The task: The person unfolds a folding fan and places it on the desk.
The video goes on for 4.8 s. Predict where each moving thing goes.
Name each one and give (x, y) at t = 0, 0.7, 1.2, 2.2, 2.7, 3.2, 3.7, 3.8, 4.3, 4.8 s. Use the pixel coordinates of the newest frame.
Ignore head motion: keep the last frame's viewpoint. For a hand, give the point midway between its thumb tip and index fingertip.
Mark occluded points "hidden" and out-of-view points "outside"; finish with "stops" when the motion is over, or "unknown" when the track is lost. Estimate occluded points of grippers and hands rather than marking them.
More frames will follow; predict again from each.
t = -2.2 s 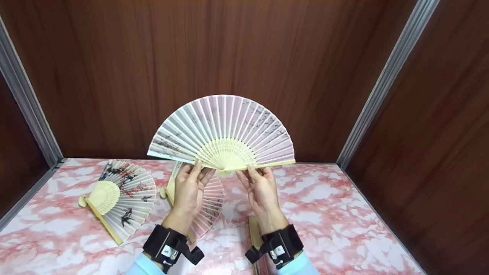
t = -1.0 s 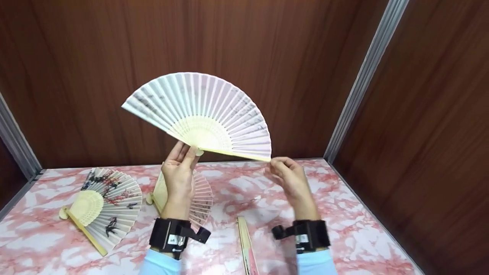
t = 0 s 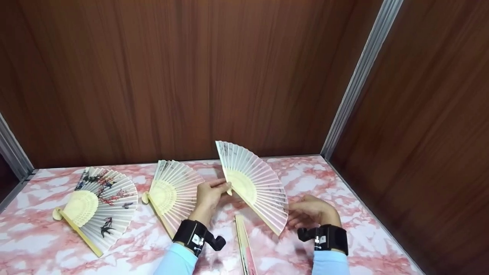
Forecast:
pale lilac and white folding fan: (253, 183) (250, 195) (250, 196) (239, 194) stops
bright pink and blue folding fan: (244, 244) (244, 244) (244, 244) (244, 244) (242, 248) (241, 254) (237, 221) (235, 210) (222, 166) (219, 173)
left hand: (232, 179) (230, 188) (230, 188) (246, 216) (242, 245) (240, 250) (229, 225) (225, 215) (228, 173) (223, 179)
right hand: (288, 209) (285, 220) (285, 220) (256, 211) (246, 224) (238, 222) (239, 199) (245, 184) (227, 158) (224, 164)

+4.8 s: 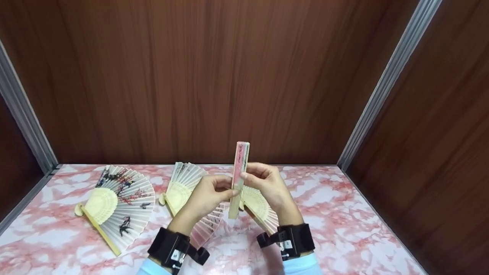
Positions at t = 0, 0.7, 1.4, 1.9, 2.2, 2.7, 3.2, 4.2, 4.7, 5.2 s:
bright pink and blue folding fan: (239, 180) (241, 181) (231, 172) (231, 170) (229, 165) (229, 159) (229, 156) (229, 152) (226, 147) (221, 142)
left hand: (243, 186) (243, 185) (234, 177) (232, 175) (226, 173) (221, 170) (220, 169) (213, 172) (209, 164) (203, 167)
right hand: (244, 171) (247, 178) (237, 177) (239, 176) (242, 175) (246, 173) (249, 169) (255, 168) (255, 167) (252, 170)

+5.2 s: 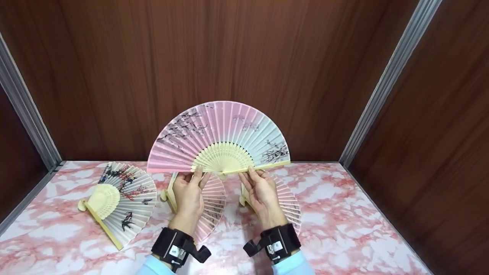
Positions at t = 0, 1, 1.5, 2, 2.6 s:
bright pink and blue folding fan: (222, 138) (224, 134) (225, 132) (243, 134) (293, 173)
left hand: (203, 163) (207, 160) (227, 164) (226, 155) (270, 164)
right hand: (253, 166) (249, 160) (248, 160) (242, 161) (284, 170)

